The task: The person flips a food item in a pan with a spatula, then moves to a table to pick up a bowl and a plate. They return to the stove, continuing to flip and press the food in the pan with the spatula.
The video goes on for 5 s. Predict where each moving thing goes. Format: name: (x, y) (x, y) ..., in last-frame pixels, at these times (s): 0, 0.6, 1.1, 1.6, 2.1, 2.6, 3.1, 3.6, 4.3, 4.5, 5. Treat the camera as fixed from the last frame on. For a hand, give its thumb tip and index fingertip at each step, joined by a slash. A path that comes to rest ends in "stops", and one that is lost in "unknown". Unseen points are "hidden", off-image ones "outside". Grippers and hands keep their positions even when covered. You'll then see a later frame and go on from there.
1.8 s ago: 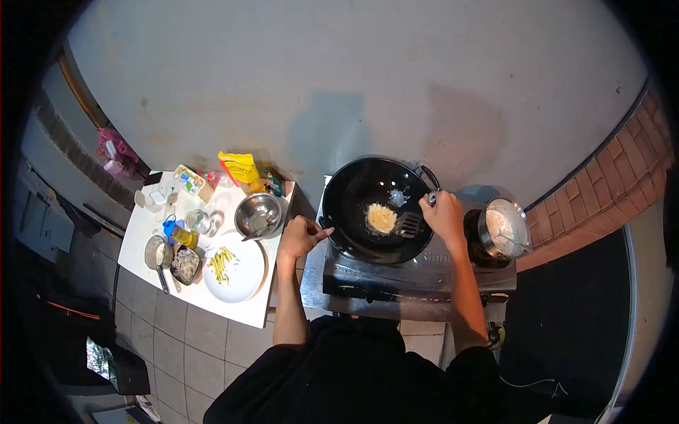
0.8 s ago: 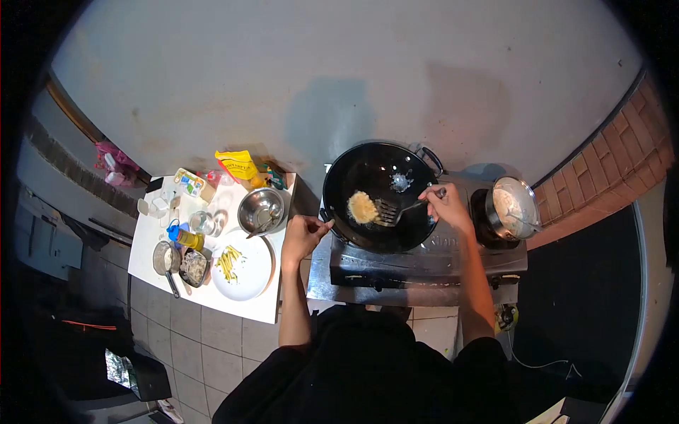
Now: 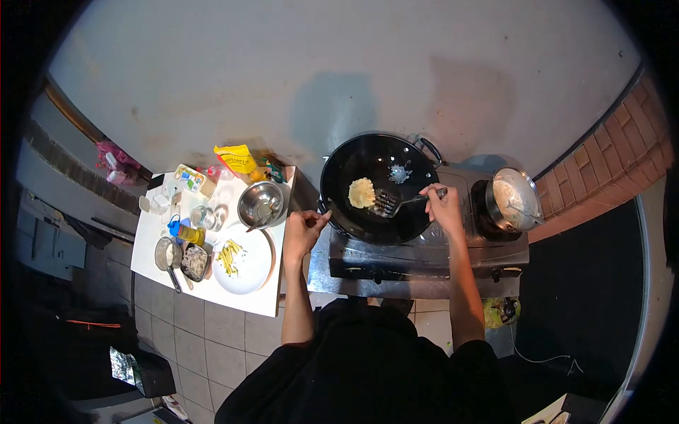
slotted metal spatula: (399, 204) (400, 203) (394, 203) (405, 204) (394, 203) (402, 203) (407, 201) (397, 183) (397, 200) (408, 193) (394, 201)
golden fritter: (362, 193) (366, 198) (358, 194) (374, 198) (362, 200) (367, 197) (373, 194) (362, 192) (371, 194) stops
right hand: (428, 186)/(421, 193) (425, 186)/(421, 195) (427, 185)/(420, 192) (429, 187)/(426, 193) (421, 186)/(417, 195) (435, 187)/(427, 193) (439, 184)/(432, 191) (423, 165)/(420, 178) (424, 190)/(418, 197) (438, 188)/(431, 192) (415, 193)/(409, 201)

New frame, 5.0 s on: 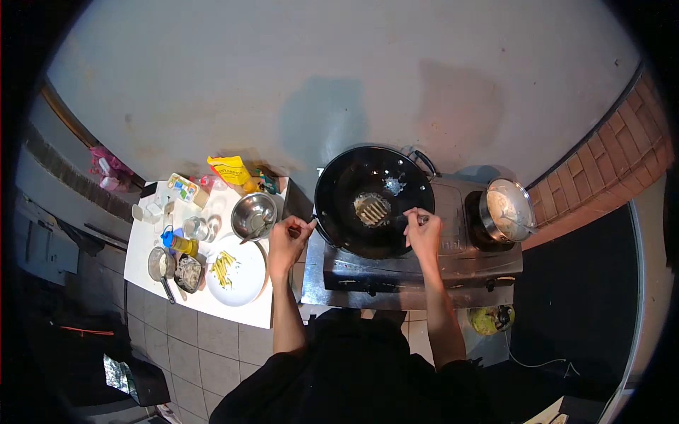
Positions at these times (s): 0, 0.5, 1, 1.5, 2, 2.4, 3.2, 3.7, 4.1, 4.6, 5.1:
slotted metal spatula: (388, 215) (387, 211) (399, 204) (406, 206) (423, 198) (422, 205) (415, 203) (405, 213) (408, 216) (394, 217) (384, 214)
left hand: (313, 221)/(305, 228) (312, 220)/(307, 226) (311, 230)/(304, 233) (314, 229)/(307, 233) (319, 231)/(309, 232) (317, 235)/(308, 233) (321, 235)/(311, 230) (318, 238)/(312, 232) (317, 229)/(311, 228) stops
right hand: (410, 207)/(404, 215) (411, 206)/(404, 212) (431, 196)/(424, 202) (433, 191)/(426, 197) (458, 184)/(448, 188) (460, 185)/(451, 196) (441, 192)/(431, 199) (447, 216)/(433, 222) (444, 214)/(432, 221) (427, 208)/(419, 213) (410, 210)/(404, 215)

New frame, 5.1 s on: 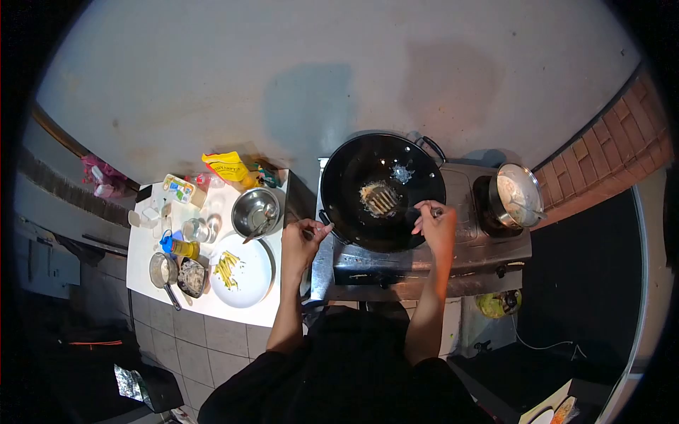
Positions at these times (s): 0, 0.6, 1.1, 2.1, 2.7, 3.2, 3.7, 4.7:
slotted metal spatula: (396, 206) (398, 208) (407, 203) (401, 205) (428, 198) (417, 192) (404, 210) (405, 209)
right hand: (423, 200)/(416, 206) (421, 200)/(415, 209) (431, 196)/(424, 207) (419, 197)/(415, 209) (445, 193)/(442, 196) (435, 193)/(433, 193) (435, 193)/(427, 200) (439, 196)/(431, 202)

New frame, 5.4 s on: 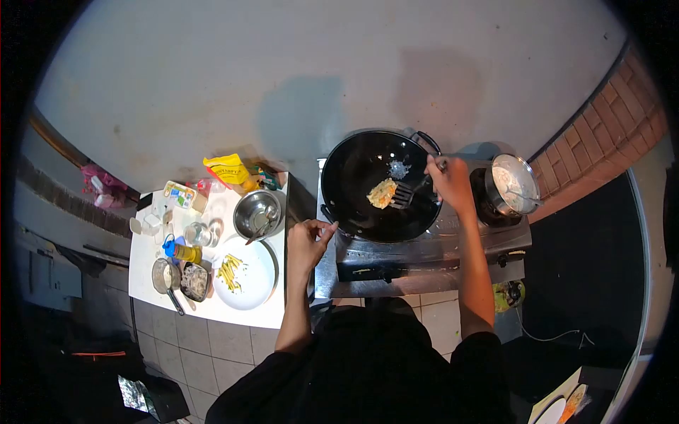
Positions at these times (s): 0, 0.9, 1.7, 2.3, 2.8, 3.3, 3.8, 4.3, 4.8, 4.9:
slotted metal spatula: (412, 191) (380, 165) (393, 189) (393, 191) (393, 193) (398, 192) (404, 193) (399, 199) stops
golden fritter: (382, 193) (354, 177) (383, 188) stops
right hand: (427, 156)/(430, 172) (375, 115)/(394, 129) (420, 165)/(415, 178) (423, 176)/(416, 189) (421, 184)/(416, 195) (423, 184)/(420, 194) (438, 180)/(431, 191) (424, 189)/(425, 202) (430, 190)/(423, 202) (432, 192)/(425, 203)

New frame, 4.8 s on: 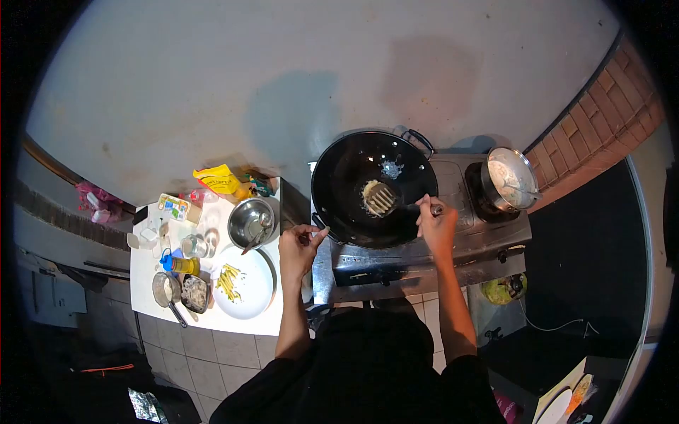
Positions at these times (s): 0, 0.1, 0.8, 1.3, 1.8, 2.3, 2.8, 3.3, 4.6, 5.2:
slotted metal spatula: (395, 204) (397, 205) (396, 209) (395, 210) (403, 195) (400, 204) (389, 199) (387, 202) (391, 200) (390, 190)
right hand: (423, 192)/(417, 205) (426, 194)/(419, 205) (429, 198)/(422, 208) (422, 202)/(418, 211) (426, 202)/(425, 200) (436, 195)/(430, 202) (408, 199)/(411, 201) (404, 209)/(409, 211) stops

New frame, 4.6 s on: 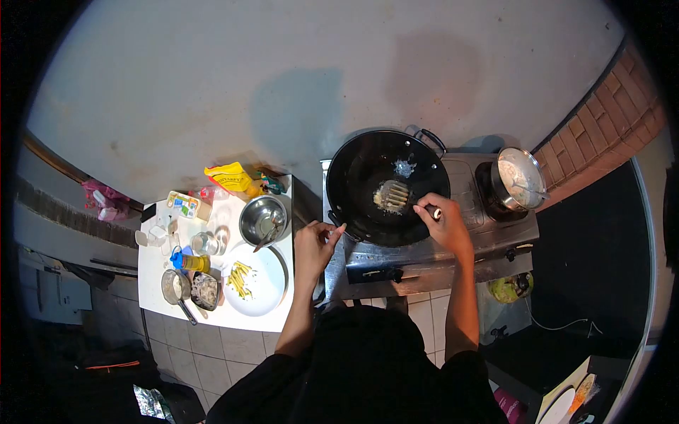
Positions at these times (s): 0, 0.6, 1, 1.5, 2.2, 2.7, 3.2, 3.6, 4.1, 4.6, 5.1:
slotted metal spatula: (406, 199) (406, 189) (414, 191) (405, 197) (406, 198) (407, 198) (409, 196) (422, 187) (430, 179) (417, 191) (423, 195)
right hand: (417, 205)/(423, 205) (422, 207)/(422, 203) (444, 188)/(438, 193) (428, 192)/(424, 203) (424, 195)/(424, 210) (433, 192)/(426, 203) (422, 191)/(425, 195) (441, 185)/(439, 192) (440, 184)/(442, 183) (431, 184)/(434, 188) (434, 183)/(437, 191)

